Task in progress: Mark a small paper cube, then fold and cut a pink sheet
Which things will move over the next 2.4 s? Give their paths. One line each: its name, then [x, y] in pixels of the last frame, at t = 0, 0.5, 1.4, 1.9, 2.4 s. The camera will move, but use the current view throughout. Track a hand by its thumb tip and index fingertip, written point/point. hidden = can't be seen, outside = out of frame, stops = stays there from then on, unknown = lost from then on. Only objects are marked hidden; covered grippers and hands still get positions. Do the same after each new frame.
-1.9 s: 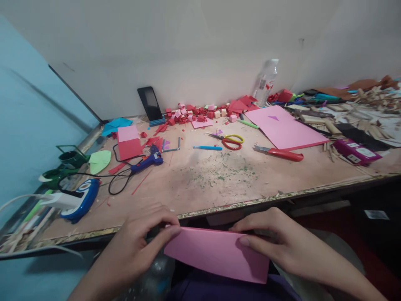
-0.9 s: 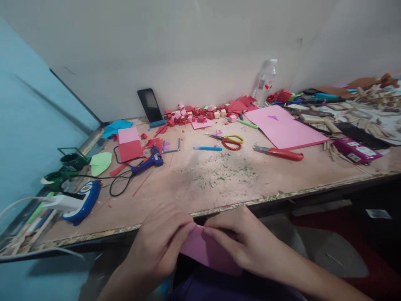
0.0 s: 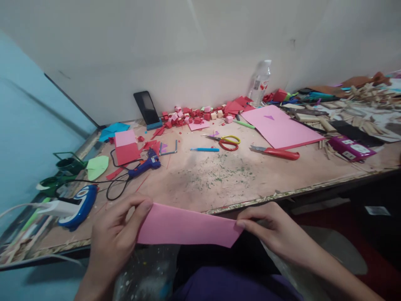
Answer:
large pink paper sheet: [189, 227] [197, 197] [195, 196] [197, 205] [200, 199]
left hand: [151, 201]/[151, 213] [172, 178]/[171, 172] [176, 244]/[193, 230] [185, 189]/[195, 176] [192, 191]/[195, 177]
right hand: [235, 221]/[237, 235] [232, 168]/[233, 176] [209, 204]/[196, 198] [203, 192]/[193, 177] [227, 183]/[219, 177]

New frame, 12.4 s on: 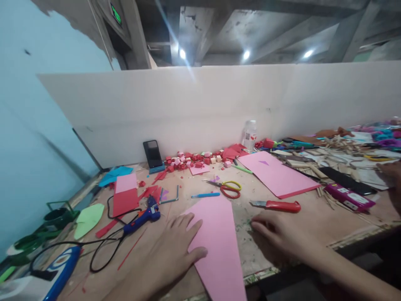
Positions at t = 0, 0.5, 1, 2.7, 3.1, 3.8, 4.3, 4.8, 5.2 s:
large pink paper sheet: [216, 242] [230, 242] [204, 224] [222, 201] [225, 202] [222, 197] [225, 188] [240, 176] [222, 186]
pink paper strip: hidden hidden hidden hidden [195, 216] [154, 188] [133, 172] stops
left hand: [203, 252]/[202, 223] [201, 235]/[202, 224] [187, 196]/[188, 202] unknown
right hand: [248, 228]/[252, 236] [213, 208]/[217, 210] [205, 194]/[209, 198] [212, 183]/[212, 186] [214, 184]/[213, 186] [218, 179]/[220, 182] [226, 167]/[225, 173] [246, 172]/[242, 173] [247, 182]/[245, 191]

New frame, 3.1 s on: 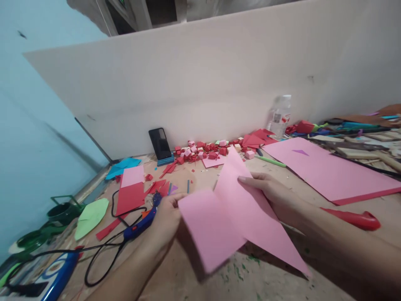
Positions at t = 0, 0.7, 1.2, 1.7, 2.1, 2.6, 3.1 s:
large pink paper sheet: [254, 209] [249, 201] [260, 194] [309, 179] [273, 204] [240, 209] [231, 202]
pink paper strip: [210, 227] [157, 185] [133, 165] [126, 170] stops
right hand: [236, 182]/[234, 185] [241, 176]/[245, 180] [262, 160]/[256, 168] [318, 171]/[301, 171] [345, 200]/[320, 212] [235, 186]/[242, 189] [239, 184]/[240, 192]

